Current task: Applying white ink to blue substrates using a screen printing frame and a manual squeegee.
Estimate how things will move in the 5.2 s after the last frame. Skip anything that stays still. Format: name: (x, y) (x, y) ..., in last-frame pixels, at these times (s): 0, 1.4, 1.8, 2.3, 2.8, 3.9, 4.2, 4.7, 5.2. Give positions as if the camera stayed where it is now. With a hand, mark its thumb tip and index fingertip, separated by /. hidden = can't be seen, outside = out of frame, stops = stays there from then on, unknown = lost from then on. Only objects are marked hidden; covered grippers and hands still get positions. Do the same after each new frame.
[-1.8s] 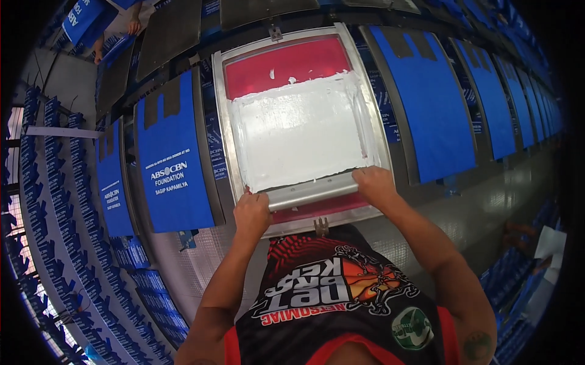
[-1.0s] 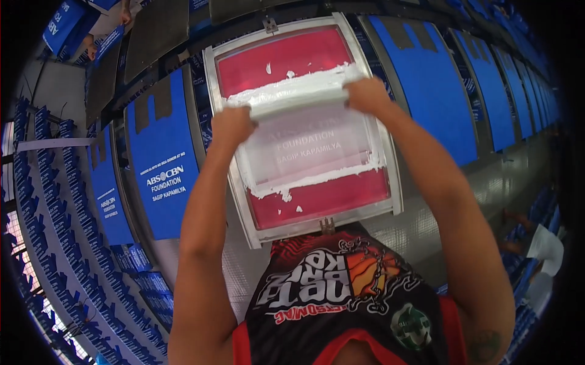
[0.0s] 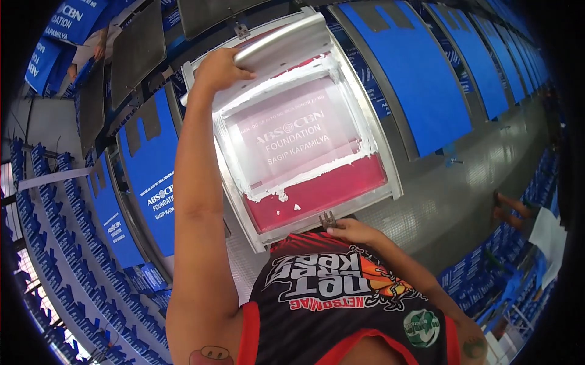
metal squeegee: (261, 57) (256, 61) (258, 59) (257, 70) (257, 70) (248, 60) stops
left hand: (249, 81)/(241, 63) (241, 82)/(233, 64) (243, 66)/(241, 48) (212, 122)/(199, 114) (224, 212)/(236, 207) (212, 227)/(229, 211) (215, 227)/(231, 210) stops
right hand: (329, 232)/(332, 233) (334, 236)/(331, 234) (335, 239)/(333, 237) (336, 237)/(334, 237) (389, 156)/(391, 161) (395, 131)/(385, 140) stops

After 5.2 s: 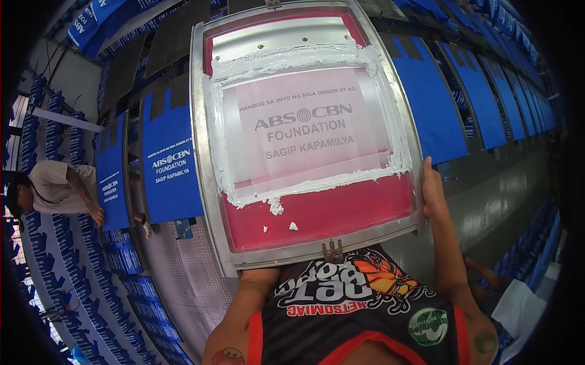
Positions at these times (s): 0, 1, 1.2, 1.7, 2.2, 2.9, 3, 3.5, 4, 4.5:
left hand: (200, 215)/(224, 201) (201, 213)/(226, 196) (201, 212)/(227, 196) (200, 210)/(226, 192) (174, 201)/(198, 182) (180, 190)/(198, 175) (183, 191)/(200, 176) (193, 189)/(206, 179) (211, 172)/(200, 166) (284, 150)/(283, 133)
right hand: (428, 157)/(412, 166) (428, 156)/(413, 167) (429, 155)/(412, 167) (429, 154)/(413, 168) (429, 151)/(418, 166) (429, 152)/(420, 168) (429, 151)/(419, 167) (423, 154)/(414, 168) (425, 179)/(425, 177) (331, 265)/(330, 262)

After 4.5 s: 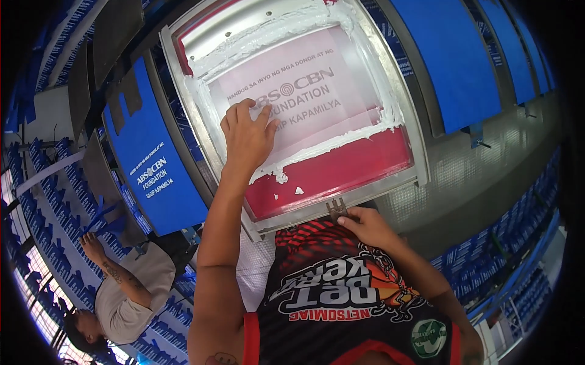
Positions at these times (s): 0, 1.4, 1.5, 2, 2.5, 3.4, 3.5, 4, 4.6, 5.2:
metal squeegee: (243, 24) (243, 24) (243, 24) (243, 24) (243, 24) (260, 19) (257, 26) (260, 33) (312, 161) (301, 137)
screen printing frame with red mesh: (288, 99) (288, 100) (287, 100) (290, 99) (289, 96) (293, 93) (291, 94) (291, 92) (290, 85) (293, 85)
left hand: (274, 123)/(269, 107) (268, 123)/(260, 110) (262, 128)/(253, 117) (246, 272)/(242, 268) (188, 108)/(184, 99) (236, 42)/(234, 15) (239, 45)/(240, 21) (243, 47)/(249, 27) (293, 168)/(299, 149) (277, 142)/(290, 121)
right hand: (341, 222)/(340, 217) (342, 219)/(344, 219) (342, 219)/(344, 219) (337, 214)/(337, 216) (337, 212)/(336, 213) (338, 214)/(341, 214) (338, 214)/(338, 214) (336, 212)/(335, 212) stops

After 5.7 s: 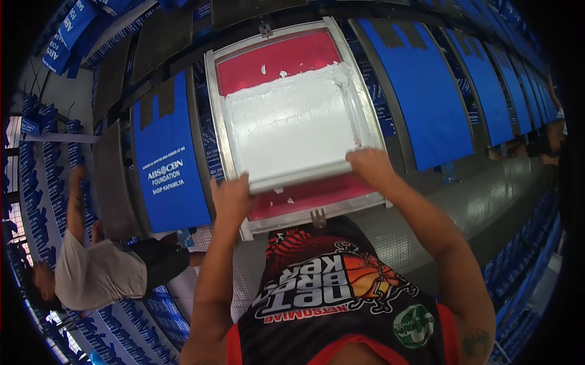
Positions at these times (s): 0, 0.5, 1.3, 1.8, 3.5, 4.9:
metal squeegee: (298, 175) (302, 161) (286, 85) (281, 57) (295, 118) (350, 86)
screen printing frame with red mesh: (292, 126) (292, 126) (292, 126) (295, 126) (294, 122) (386, 102)
left hand: (250, 191)/(253, 178) (246, 168)/(247, 160) (241, 106)/(236, 96) (271, 77)/(267, 61) (282, 120)/(284, 115) (344, 85)/(335, 87)
right hand: (354, 165)/(354, 161) (355, 138)/(351, 136) (337, 84)/(334, 72) (318, 227)/(321, 233) (319, 224)/(319, 226) (458, 133)/(449, 142)

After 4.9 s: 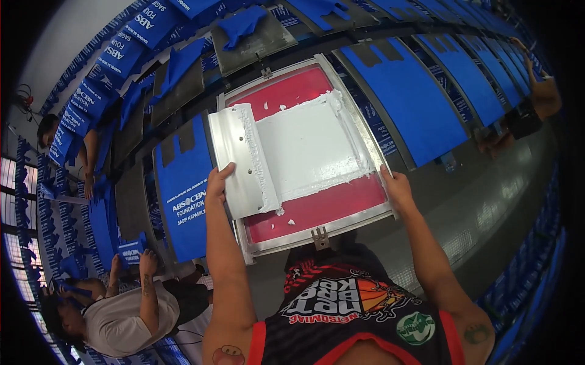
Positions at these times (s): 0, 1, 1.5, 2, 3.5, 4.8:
metal squeegee: (240, 162) (295, 150) (305, 186) (285, 127) (279, 100) (306, 176)
left hand: (233, 164)/(235, 163) (282, 157)/(286, 145) (293, 196)/(299, 184) (255, 153)/(250, 151) (276, 112)/(274, 102) (299, 182)/(301, 170)
right hand: (382, 167)/(383, 177) (332, 236)/(333, 242) (342, 186)/(341, 167) (329, 115)/(330, 115) (328, 237)/(330, 244) (331, 236)/(330, 240)

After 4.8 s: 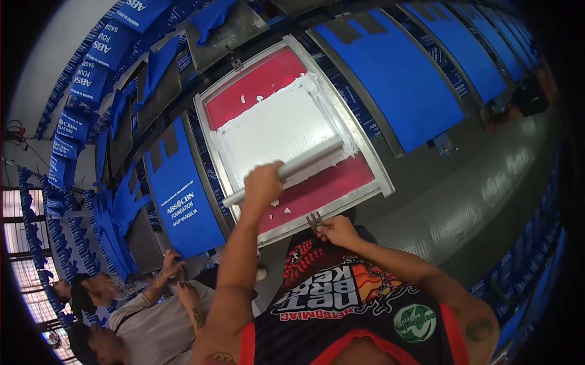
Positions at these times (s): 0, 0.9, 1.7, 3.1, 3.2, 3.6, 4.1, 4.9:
metal squeegee: (286, 171) (221, 165) (319, 95) (378, 68) (389, 80) (393, 114) (373, 97) (353, 65)
screen printing frame with red mesh: (282, 141) (284, 143) (367, 95) (360, 99) stops
left hand: (279, 178)/(280, 164) (214, 168)/(216, 166) (311, 93)/(306, 96) (377, 87)/(366, 72) (383, 96)/(375, 84) (374, 135)/(368, 125) (338, 116)/(331, 111) (321, 87)/(315, 84)
right hand: (319, 229)/(320, 232) (374, 149)/(377, 156) (447, 102)/(443, 115) (416, 171)/(417, 177) (422, 164)/(422, 167) (424, 105)/(421, 97) (409, 81)/(405, 81) (390, 60)/(385, 53)

